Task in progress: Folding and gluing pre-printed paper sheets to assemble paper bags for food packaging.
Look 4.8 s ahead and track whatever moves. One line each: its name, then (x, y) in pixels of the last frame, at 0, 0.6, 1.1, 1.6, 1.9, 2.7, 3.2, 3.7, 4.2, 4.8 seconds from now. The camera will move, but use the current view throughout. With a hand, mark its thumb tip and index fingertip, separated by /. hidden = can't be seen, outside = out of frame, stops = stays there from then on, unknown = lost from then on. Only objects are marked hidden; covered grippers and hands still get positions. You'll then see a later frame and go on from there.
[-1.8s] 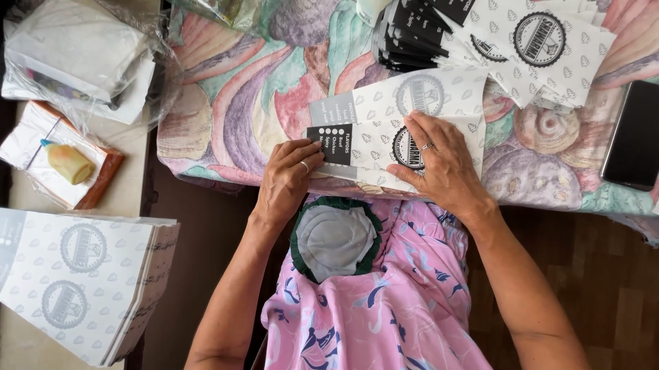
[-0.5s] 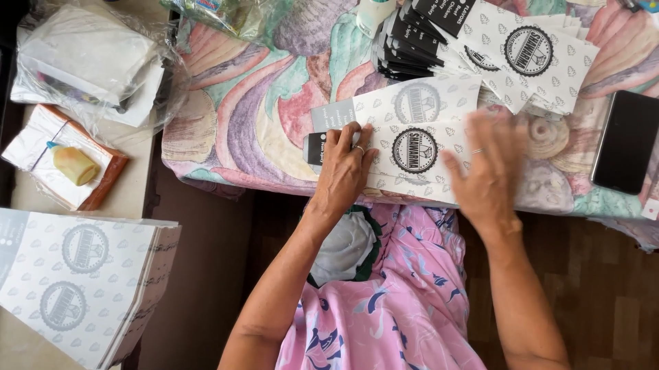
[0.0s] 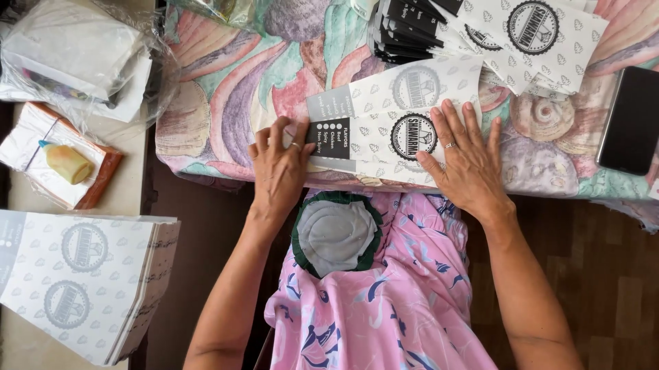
folded shawarma paper bag: (396, 141) (397, 121) (512, 17) stops
unfolded printed paper sheet: (393, 95) (393, 95) (395, 127) (394, 124) (343, 147) outside outside (82, 301) stops
white and orange bundle of bags: (59, 156) (59, 156) (59, 156) (59, 156) (59, 156) (59, 156) (84, 151) (45, 257) (70, 262) (70, 262)
small yellow bottle with blue tip: (67, 161) (67, 161) (67, 161) (67, 161) (67, 161) (67, 161) (71, 156) outside (57, 247) (57, 247)
left hand: (313, 144)/(306, 119) (311, 145)/(298, 135) (332, 152)/(303, 140) (325, 148)/(298, 150) (314, 175)/(296, 173) (2, 318)/outside (27, 300)/outside (12, 317)/(3, 306) (226, 248)/(239, 241) (315, 146)/(321, 133)
right hand: (418, 155)/(432, 110) (457, 109)/(456, 104) (527, 40)/(540, 18) (440, 169)/(428, 169) (371, 199)/(357, 199) (68, 188)/(54, 170) (83, 177)/(90, 133) (20, 273)/(15, 227) (228, 240)/(216, 218) outside

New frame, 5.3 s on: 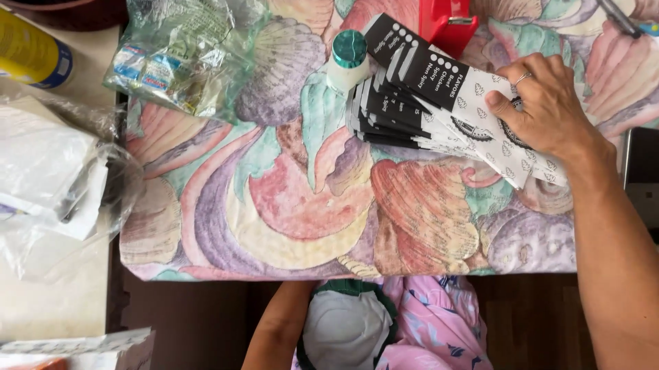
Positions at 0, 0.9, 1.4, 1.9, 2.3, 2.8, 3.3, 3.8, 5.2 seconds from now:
folded shawarma paper bag: (484, 105) (486, 132) (496, 131) (505, 130) (488, 146) (485, 177) (459, 149) (470, 153) (461, 159)
stack of folded paper bags: (463, 121) (465, 136) (471, 136) (478, 137) (470, 146) (449, 177) (429, 155) (435, 160) (446, 171)
left hand: (294, 212)/(299, 196) (334, 238)/(335, 221) (325, 251)/(326, 238) (327, 239)/(328, 236) (285, 279)/(290, 275) (331, 270)/(338, 251) (337, 231)/(354, 215) (270, 248)/(247, 265) (387, 180)/(394, 116)
right hand: (491, 101)/(503, 83) (491, 133)/(503, 105) unknown

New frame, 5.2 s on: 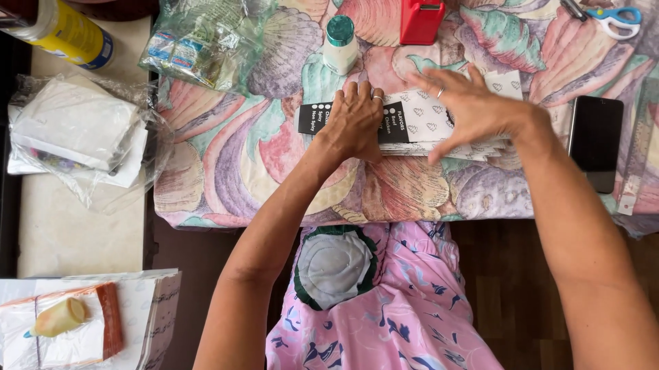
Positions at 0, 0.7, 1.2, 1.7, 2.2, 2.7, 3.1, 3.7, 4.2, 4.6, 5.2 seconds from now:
folded shawarma paper bag: (432, 118) (429, 85) (420, 81) (426, 72) (424, 92) (408, 182) (410, 180) (417, 182) stops
stack of folded paper bags: (422, 132) (415, 104) (389, 104) (397, 92) (386, 105) stops
white bottle with teal cap: (340, 44) (340, 44) (298, 2) (297, 29) (297, 29) (297, 29) (297, 29) hidden hidden hidden hidden
glue bottle with red nozzle: hidden hidden outside outside outside (641, 211) (619, 229) (520, 214) (541, 221) (550, 220) (561, 223)
left hand: (375, 144)/(379, 87) (401, 120)/(379, 64) (311, 18)/outside (361, 56)/(367, 37) (390, 113)/(392, 113) (364, 203)/(376, 194) (373, 202)/(384, 195) (375, 181)/(370, 180) (377, 175)/(366, 177) stops
right hand: (429, 158)/(414, 69) (427, 105)/(430, 51) (422, 102)/(429, 65) (481, 73)/(497, 34) unknown

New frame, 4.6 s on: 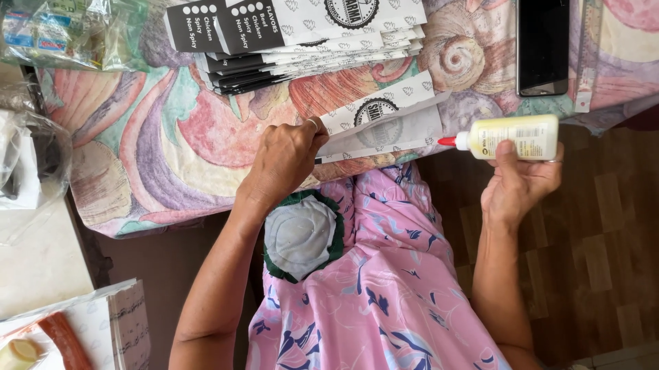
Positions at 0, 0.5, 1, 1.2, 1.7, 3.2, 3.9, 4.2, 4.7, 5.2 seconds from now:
folded shawarma paper bag: (366, 125) (368, 124) (364, 124) (365, 125) (363, 125) (360, 126) (331, 138) stops
glue bottle with red nozzle: (508, 138) (520, 138) (476, 139) (442, 144) (338, 155) (442, 174) (472, 67) (470, 81) stops
left hand: (320, 134)/(314, 140) (323, 132)/(314, 140) (323, 136)/(314, 139) (323, 134)/(317, 136) (327, 123)/(323, 127) (334, 174)/(342, 155) (304, 173)/(307, 167) stops
right hand: (504, 142)/(533, 135) (520, 142)/(551, 127) (471, 144)/(501, 134) (432, 150)/(467, 135) (332, 166)/(351, 148) (459, 170)/(458, 133) (442, 84)/(436, 82) (388, 155)/(386, 156) stops

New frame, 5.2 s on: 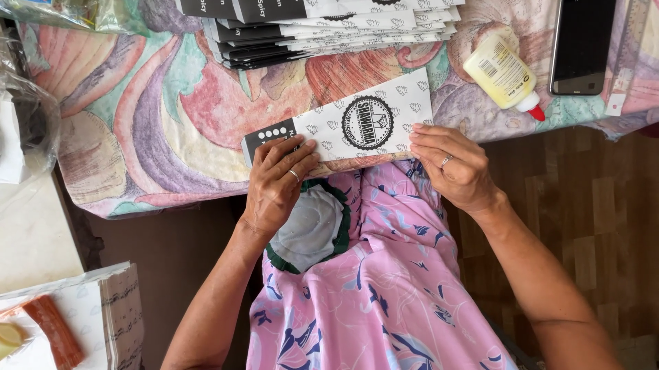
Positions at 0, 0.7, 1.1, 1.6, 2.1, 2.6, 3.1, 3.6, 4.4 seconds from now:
folded shawarma paper bag: (345, 126) (345, 127) (343, 128) (344, 128) (339, 130) (342, 128) (337, 132) (132, 110) (143, 114)
folded shawarma paper bag: (352, 6) (352, 6) (352, 6) (352, 6) (352, 6) (352, 6) (352, 6) (352, 6) (351, 117)
left hand: (311, 161)/(319, 157) (317, 169)/(319, 158) (275, 183)/(273, 168) (370, 142)/(312, 95) (325, 167)/(288, 115) (330, 176)/(288, 117) (312, 181)/(281, 133) (164, 168)/(137, 156) (330, 155)/(326, 138)
right hand: (410, 143)/(409, 148) (403, 145)/(407, 142) (402, 154)/(403, 78) (403, 155)/(404, 82) (328, 191)/(338, 99) (316, 220)/(335, 134) (416, 157)/(446, 120) (385, 68)/(381, 32) (446, 103)/(456, 76)

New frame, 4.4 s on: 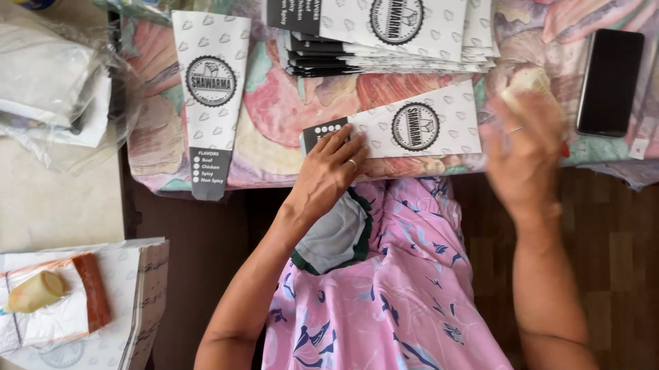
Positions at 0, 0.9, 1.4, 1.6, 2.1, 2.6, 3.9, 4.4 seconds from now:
folded shawarma paper bag: (393, 128) (398, 126) (403, 125) (404, 126) (399, 125) (404, 120) (395, 124) (396, 126)
glue bottle with red nozzle: (533, 101) (567, 151) (534, 144) (539, 147) (440, 150) (356, 151) (534, 125) (534, 125)
left hand: (366, 162)/(366, 147) (371, 143)/(369, 143) (369, 127)/(354, 131) (370, 127)/(353, 130) (367, 128)/(357, 128) (370, 121)/(360, 124) (386, 177)/(388, 146) (382, 178)/(389, 145)
right hand: (482, 126)/(494, 103) (547, 157)/(576, 142) (516, 150)/(543, 139) (522, 152)/(547, 143) (422, 162)/(446, 147) (346, 163)/(362, 148) (390, 193)/(394, 149) (440, 174)/(468, 124)

